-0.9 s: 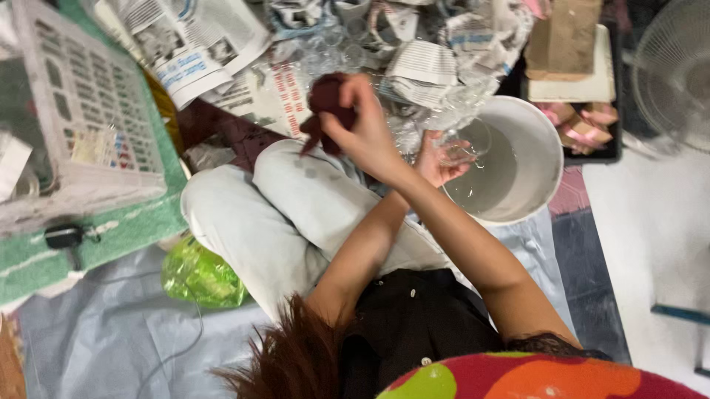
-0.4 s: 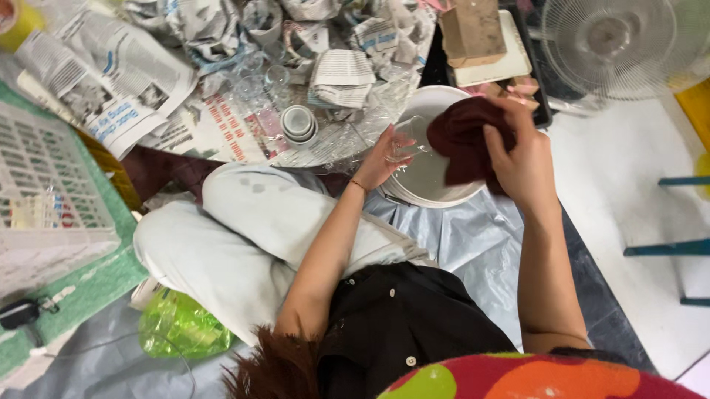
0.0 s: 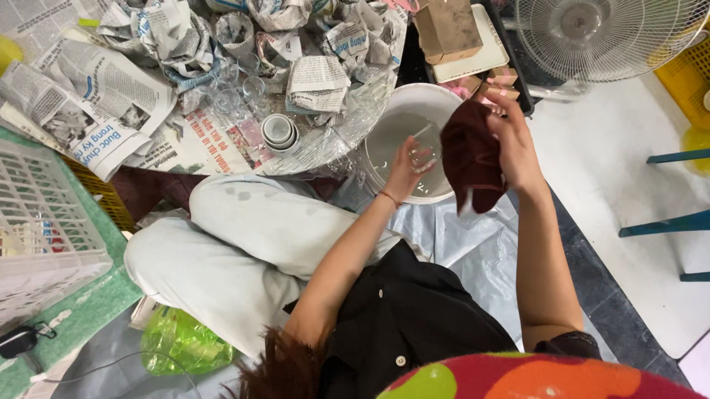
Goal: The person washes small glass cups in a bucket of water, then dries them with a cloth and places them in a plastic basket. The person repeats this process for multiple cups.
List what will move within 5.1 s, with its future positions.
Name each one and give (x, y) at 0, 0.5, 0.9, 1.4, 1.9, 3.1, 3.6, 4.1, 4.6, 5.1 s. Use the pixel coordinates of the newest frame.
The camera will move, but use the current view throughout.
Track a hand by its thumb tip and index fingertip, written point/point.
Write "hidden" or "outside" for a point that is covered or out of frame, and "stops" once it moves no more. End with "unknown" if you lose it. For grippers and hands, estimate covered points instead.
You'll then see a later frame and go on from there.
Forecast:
dark maroon cloth: (472, 153) (420, 171) (412, 171) (421, 164) (424, 167) (441, 156) (410, 181) (409, 184) (401, 167) (419, 169)
left hand: (405, 145)/(413, 142) (401, 157)/(415, 156) (397, 157)/(411, 153) (394, 151)/(406, 144) (402, 152)/(397, 147) (388, 154)/(395, 153) (403, 157)/(421, 162) (403, 159)/(416, 160) (384, 157)/(389, 147) (403, 166)/(400, 156)
right hand: (490, 122)/(486, 101) (406, 166)/(432, 136) (407, 192)/(416, 144) (420, 153)/(438, 135) (433, 162)/(446, 154) (460, 150)/(474, 139) (401, 187)/(416, 160) (404, 198)/(418, 160) (403, 157)/(416, 147) (418, 169)/(428, 149)

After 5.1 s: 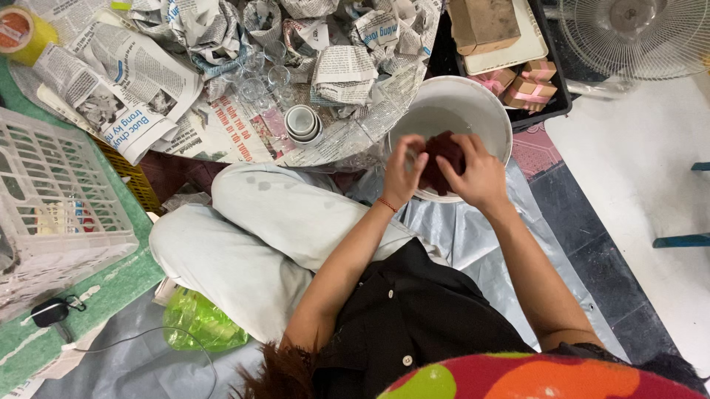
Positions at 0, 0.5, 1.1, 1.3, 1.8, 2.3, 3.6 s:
dark maroon cloth: (440, 161) (423, 188) (421, 190) (438, 171) (444, 189) (465, 153) (496, 157)
left hand: (424, 156)/(422, 146) (425, 156)/(440, 167) (425, 155)/(415, 161) (423, 148)/(416, 133) (441, 200)/(453, 183) (450, 180)/(437, 140) (408, 145)/(427, 146)
right hand: (439, 161)/(452, 141) (420, 193)/(425, 167) (426, 193)/(434, 168) (453, 168)/(460, 147) (444, 183)/(445, 160) (488, 133)/(485, 126) (508, 144)/(537, 131)

